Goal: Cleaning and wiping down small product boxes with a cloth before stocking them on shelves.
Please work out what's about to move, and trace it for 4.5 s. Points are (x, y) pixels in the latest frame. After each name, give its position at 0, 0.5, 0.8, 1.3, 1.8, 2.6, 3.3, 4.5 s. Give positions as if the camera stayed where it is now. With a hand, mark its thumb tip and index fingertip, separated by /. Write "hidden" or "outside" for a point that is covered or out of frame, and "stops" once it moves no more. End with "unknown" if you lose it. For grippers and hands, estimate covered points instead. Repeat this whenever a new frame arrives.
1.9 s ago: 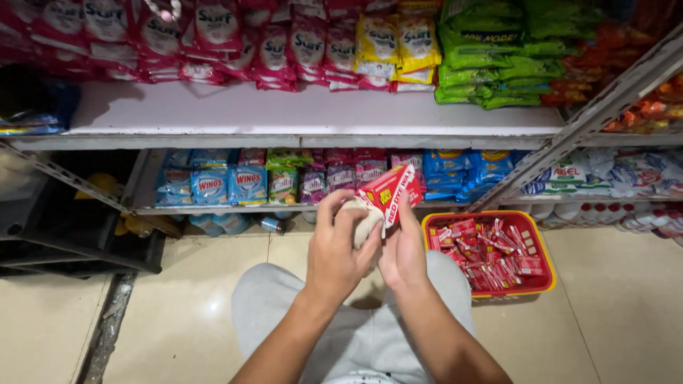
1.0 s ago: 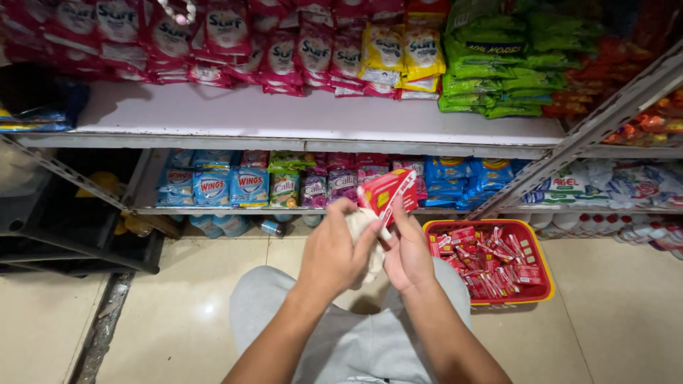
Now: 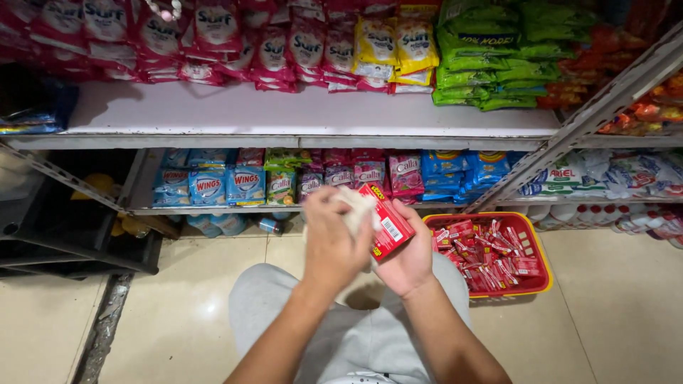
white wiping cloth: (353, 211) (356, 225) (393, 257) (380, 243) (349, 227) (373, 266) (379, 254) (335, 173)
small red product box: (385, 223) (383, 240) (374, 223) (373, 222) (375, 235) (374, 210) (404, 191) (402, 10)
left hand: (372, 219)/(348, 203) (370, 216)/(353, 203) (404, 262)/(392, 242) (387, 243)/(373, 228) (361, 220)/(343, 208) (378, 257)/(366, 239) (399, 251)/(384, 235) (364, 148)/(311, 51)
right hand: (400, 202)/(372, 198) (396, 215)/(365, 208) (398, 207)/(355, 198) (393, 207)/(346, 200) (387, 216)/(361, 211) (381, 210)/(378, 182) (429, 181)/(418, 154) (417, 90)/outside

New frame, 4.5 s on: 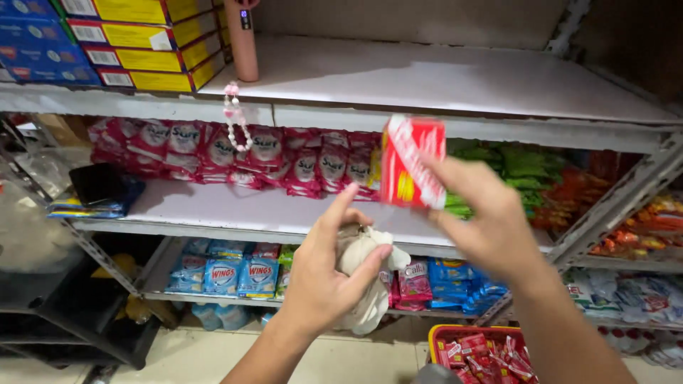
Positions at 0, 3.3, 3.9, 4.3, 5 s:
white wiping cloth: (365, 272) hidden hidden outside outside
small red product box: (413, 162) (363, 39) (376, 28) hidden hidden
right hand: (425, 216)/(426, 156) (376, 52)/(378, 38) (538, 206)/(525, 183) outside outside/(480, 377)

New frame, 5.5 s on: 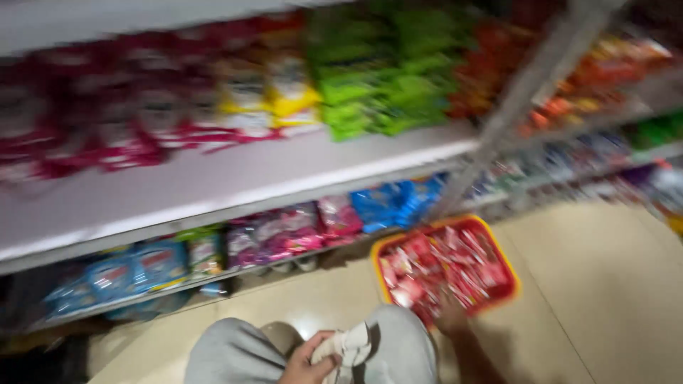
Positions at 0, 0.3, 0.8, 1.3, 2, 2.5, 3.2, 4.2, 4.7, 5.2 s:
white wiping cloth: (346, 350) (331, 351) (300, 368) outside outside outside outside outside outside outside
small red product box: hidden hidden (427, 294) (272, 352) (263, 376) (268, 368) outside outside outside outside
left hand: (337, 354)/(339, 337) (321, 360)/(323, 344) (295, 354)/(298, 338) outside/(222, 379) outside outside outside outside outside outside
right hand: (432, 309)/(442, 279) (449, 308)/(453, 283) (442, 290)/(443, 281) (298, 333)/(272, 319) (293, 342)/(246, 348) (297, 345)/(254, 347) (292, 351)/(252, 361) (281, 375)/outside (279, 359)/(241, 361) (291, 356)/(262, 346)

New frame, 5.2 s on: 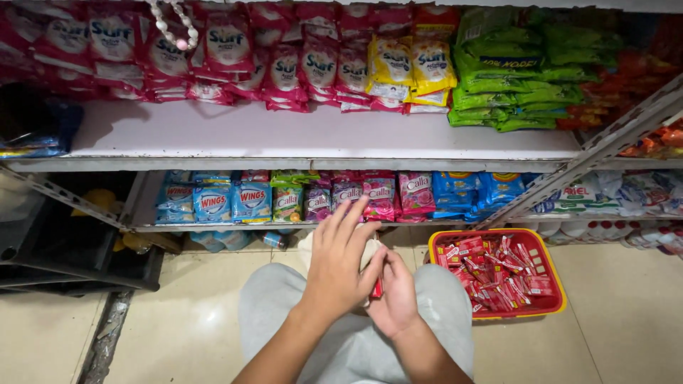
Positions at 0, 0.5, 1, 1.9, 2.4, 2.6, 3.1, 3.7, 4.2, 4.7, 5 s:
white wiping cloth: (357, 254) (365, 258) (376, 271) (366, 281) (365, 280) (373, 302) (374, 289) (362, 289) (335, 294) (318, 270) (335, 257)
small red product box: (376, 286) (378, 293) (379, 278) (380, 247) (379, 255) (384, 250) (387, 239) (379, 242) (348, 241) (344, 257) (359, 253)
left hand: (384, 254)/(378, 225) (391, 267)/(392, 240) (393, 278)/(392, 250) (366, 267)/(350, 232) (369, 272)/(349, 240) (374, 285)/(360, 259) (377, 276)/(360, 252) (365, 278)/(351, 257) (338, 271)/(329, 260) (321, 257)/(310, 235) (352, 267)/(335, 235)
right hand: (390, 249)/(367, 239) (392, 254)/(365, 242) (400, 247)/(380, 237) (402, 241)/(387, 220) (379, 251)/(388, 225) (382, 240)/(395, 221) (384, 230)/(398, 210) (379, 236)/(391, 210) (346, 239)/(356, 207) (340, 255)/(340, 222) (361, 251)/(349, 237)

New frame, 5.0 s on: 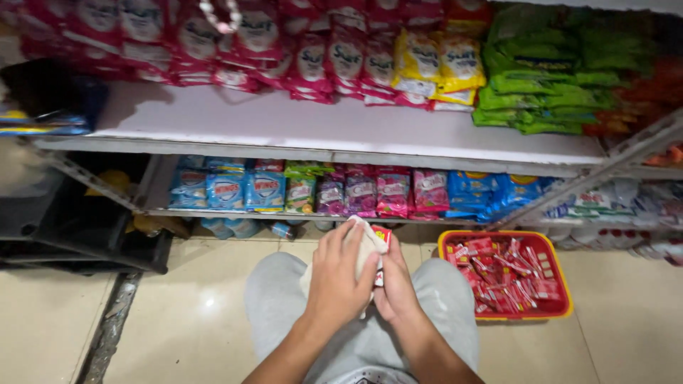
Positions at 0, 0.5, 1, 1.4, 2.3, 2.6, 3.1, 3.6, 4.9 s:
white wiping cloth: (359, 249) (377, 234) (383, 234) (377, 232) (379, 246) (377, 246) (377, 263) (370, 262) (388, 258)
small red product box: (380, 247) (400, 229) hidden hidden hidden hidden hidden (378, 249) (386, 214)
left hand: (375, 260)/(360, 227) (394, 252)/(373, 209) (403, 266)/(390, 215) (400, 263)/(394, 209) (411, 291)/(409, 240) (402, 276)/(403, 234) (400, 316)/(406, 280) (374, 266)/(362, 232) (395, 270)/(382, 238)
right hand: (382, 245)/(370, 230) (405, 233)/(385, 210) (434, 222)/(381, 208) (420, 232)/(380, 215) (434, 221)/(384, 210) (425, 231)/(380, 221) (419, 225)/(363, 239) (389, 253)/(369, 232) (416, 224)/(402, 201)

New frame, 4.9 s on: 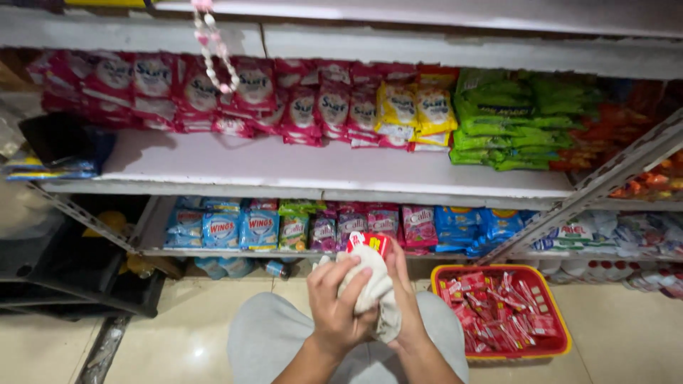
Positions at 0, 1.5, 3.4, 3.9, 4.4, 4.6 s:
white wiping cloth: (370, 288) (340, 230) hidden hidden (408, 353) (407, 367)
small red product box: (369, 247) (425, 24) outside outside hidden hidden
left hand: (378, 300)/(365, 269) (361, 165)/(375, 175) unknown
right hand: (398, 256)/(385, 235) (447, 91)/(460, 50) outside (498, 96)/(486, 93) (451, 343)/(448, 341) (441, 333)/(441, 331)

